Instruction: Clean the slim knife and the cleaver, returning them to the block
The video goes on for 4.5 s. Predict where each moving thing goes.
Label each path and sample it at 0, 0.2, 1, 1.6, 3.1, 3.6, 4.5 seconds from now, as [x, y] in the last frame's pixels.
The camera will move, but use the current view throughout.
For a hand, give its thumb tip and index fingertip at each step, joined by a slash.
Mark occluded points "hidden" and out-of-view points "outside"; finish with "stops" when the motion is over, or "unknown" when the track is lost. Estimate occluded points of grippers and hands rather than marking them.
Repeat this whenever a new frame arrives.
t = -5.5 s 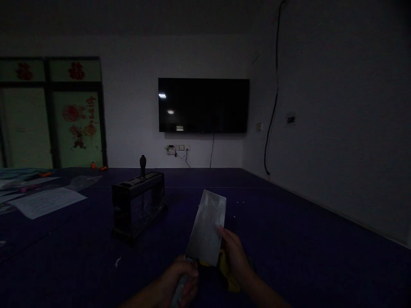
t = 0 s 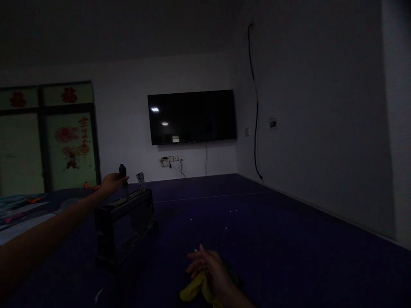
slim knife with black handle: [125, 187] [125, 180] [150, 227] [176, 266] [187, 251] [182, 248] [186, 251]
yellow and dark grey cloth: [200, 286] [200, 286] [186, 290] [195, 285] [195, 279] [192, 281] [187, 293]
left hand: [132, 175]/[124, 183] [129, 162]/[123, 169] [161, 261]/[170, 253] outside [183, 288]/[187, 290] [179, 283]/[183, 279] [180, 285]/[184, 272]
right hand: [202, 243]/[189, 258] [202, 244]/[189, 259] outside/[189, 301] [189, 251]/[188, 266] [194, 241]/[190, 246] [194, 238]/[181, 250] [178, 275]/[177, 266]

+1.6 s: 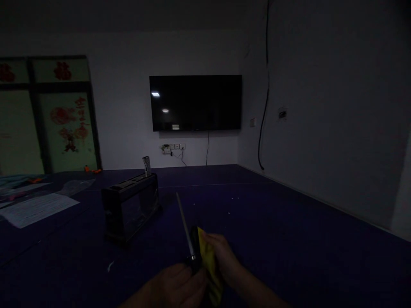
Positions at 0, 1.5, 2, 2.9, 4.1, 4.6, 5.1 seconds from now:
slim knife with black handle: [189, 244] [200, 231] [195, 228] [199, 230] [203, 234] [202, 232] [199, 231]
yellow and dark grey cloth: [207, 261] [208, 256] [206, 257] [201, 267] stops
left hand: [202, 294]/[204, 289] [199, 263]/[201, 265] [195, 259]/[196, 255] [195, 261]/[197, 249] stops
right hand: [201, 231]/[199, 244] [209, 222]/[203, 226] [207, 219]/[195, 229] [194, 251]/[191, 244] [195, 252]/[193, 251] [193, 248]/[193, 248] [192, 248]/[190, 249]

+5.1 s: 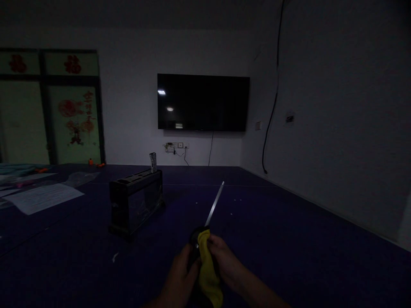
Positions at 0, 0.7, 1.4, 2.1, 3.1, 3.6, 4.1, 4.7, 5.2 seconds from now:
slim knife with black handle: [205, 228] [207, 230] [207, 230] [206, 232] [205, 232] [204, 230] [206, 237] stops
left hand: [200, 259]/[201, 247] [200, 262]/[202, 245] [199, 261]/[199, 250] [198, 273]/[186, 283] [204, 262]/[206, 255] [197, 271]/[203, 265] [195, 279]/[199, 279] [198, 273]/[204, 265] [204, 274]/[208, 276]
right hand: [199, 244]/[196, 245] [200, 242]/[195, 243] [201, 240]/[196, 245] [199, 246]/[193, 241] [198, 245]/[197, 250] [199, 247]/[195, 247] [202, 261]/[196, 247] [203, 253]/[198, 244] [210, 237]/[208, 235]

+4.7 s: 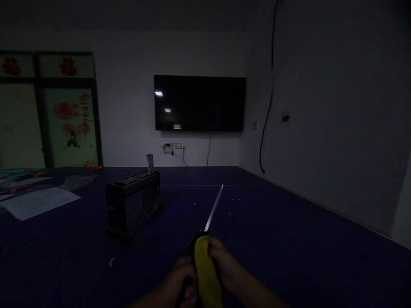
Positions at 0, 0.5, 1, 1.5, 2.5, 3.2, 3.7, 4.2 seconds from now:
yellow and dark grey cloth: [205, 269] [211, 262] [211, 260] [208, 264] [213, 256] [210, 260] [215, 252] [214, 254]
left hand: [195, 275]/[202, 266] [201, 275]/[206, 277] [201, 276]/[203, 281] [199, 275]/[202, 279] [202, 275]/[202, 278] [199, 275]/[205, 277] [201, 277]/[202, 284] [200, 277]/[203, 281]
right hand: [200, 254]/[195, 245] [207, 238]/[206, 235] [208, 233]/[206, 234] [204, 237]/[203, 239] [211, 226]/[209, 228] [206, 235]/[204, 235] [218, 222]/[216, 223] [216, 223]/[214, 224]

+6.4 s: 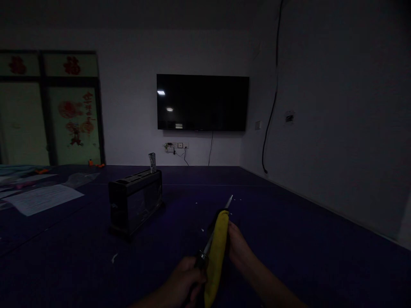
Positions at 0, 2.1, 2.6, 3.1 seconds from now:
slim knife with black handle: [210, 240] [210, 242] [212, 245] [213, 250]
left hand: [203, 277]/[203, 284] [203, 277]/[201, 284] [201, 283]/[201, 289] [203, 286]/[202, 295]
right hand: [219, 220]/[217, 225] [221, 220]/[219, 223] [227, 216]/[226, 219] unknown

